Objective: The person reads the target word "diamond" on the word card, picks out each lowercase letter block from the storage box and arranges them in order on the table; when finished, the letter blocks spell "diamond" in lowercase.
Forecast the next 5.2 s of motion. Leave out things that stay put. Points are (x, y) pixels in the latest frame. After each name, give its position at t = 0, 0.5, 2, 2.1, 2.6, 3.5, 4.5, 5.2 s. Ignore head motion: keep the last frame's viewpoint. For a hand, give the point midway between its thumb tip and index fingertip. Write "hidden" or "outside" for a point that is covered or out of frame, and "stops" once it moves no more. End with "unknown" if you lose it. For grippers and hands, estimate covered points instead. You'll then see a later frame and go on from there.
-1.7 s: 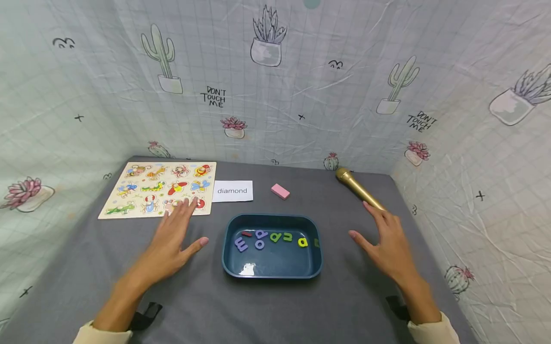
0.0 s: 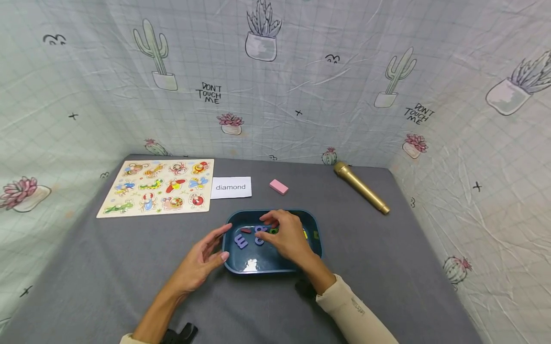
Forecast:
purple letter d block: (260, 229) (260, 229) (256, 239) (256, 238) (254, 238) (265, 232) (305, 223) (328, 221)
right hand: (256, 228) (257, 230) (250, 240) (250, 240) (250, 239) (262, 235) (302, 225) (325, 223)

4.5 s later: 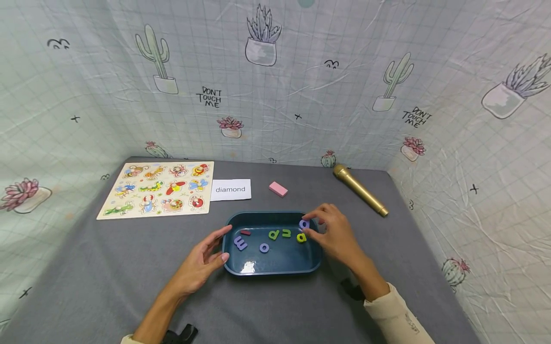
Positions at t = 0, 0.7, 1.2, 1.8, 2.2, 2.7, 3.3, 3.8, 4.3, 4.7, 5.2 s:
purple letter d block: (304, 225) (326, 223) (329, 228) (331, 233) stops
right hand: (301, 227) (324, 225) (328, 230) (328, 234) (329, 235) (330, 228) (321, 221) (303, 226) (276, 232) (260, 235) (250, 233)

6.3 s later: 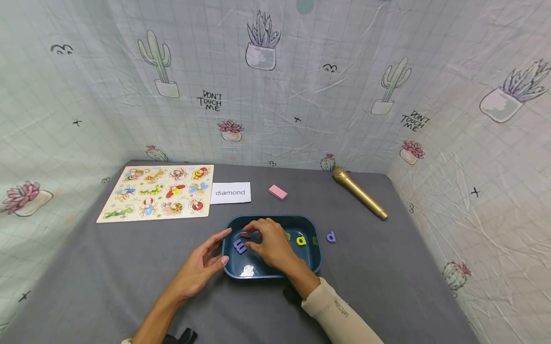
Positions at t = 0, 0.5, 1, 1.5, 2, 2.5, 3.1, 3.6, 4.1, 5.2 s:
red letter i block: (245, 235) (245, 235) (247, 240) (248, 241) (248, 243) (249, 244) (248, 242) (251, 238) (268, 232) (317, 226)
right hand: (241, 239) (242, 241) (244, 243) (243, 243) (245, 246) (244, 247) (243, 245) (247, 240) (265, 234) (315, 228)

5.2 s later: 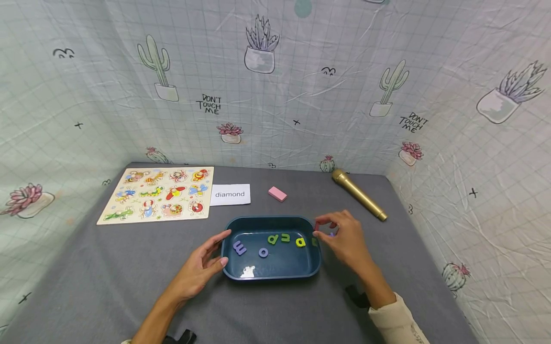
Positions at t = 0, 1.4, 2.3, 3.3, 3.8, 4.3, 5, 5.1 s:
red letter i block: (316, 227) (339, 237) stops
right hand: (314, 229) (337, 238) (336, 241) (326, 229) (308, 232) (298, 239) (294, 244) (293, 244)

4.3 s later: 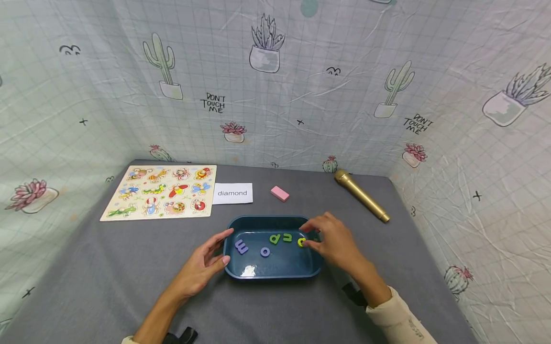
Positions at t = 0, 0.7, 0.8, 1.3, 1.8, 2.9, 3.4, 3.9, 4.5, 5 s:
yellow letter a block: (302, 242) (302, 242) (302, 242) (302, 243) (301, 243) (296, 249) (294, 248) (295, 241) (308, 231) (326, 233)
right hand: (301, 239) (296, 244) (295, 244) (294, 245) (294, 246) (292, 251) (290, 251) (291, 245) (305, 236) (322, 236)

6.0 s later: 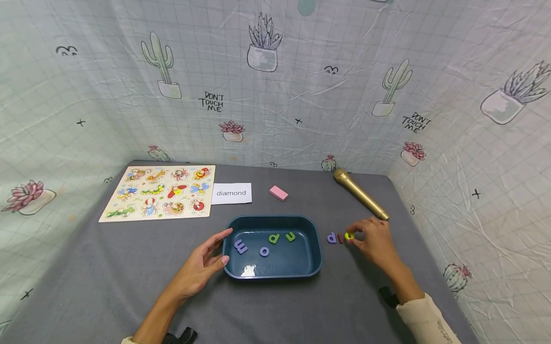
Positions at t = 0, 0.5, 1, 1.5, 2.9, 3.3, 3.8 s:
right hand: (347, 238) (346, 240) (347, 240) (347, 239) (334, 228) (314, 226) (287, 230)

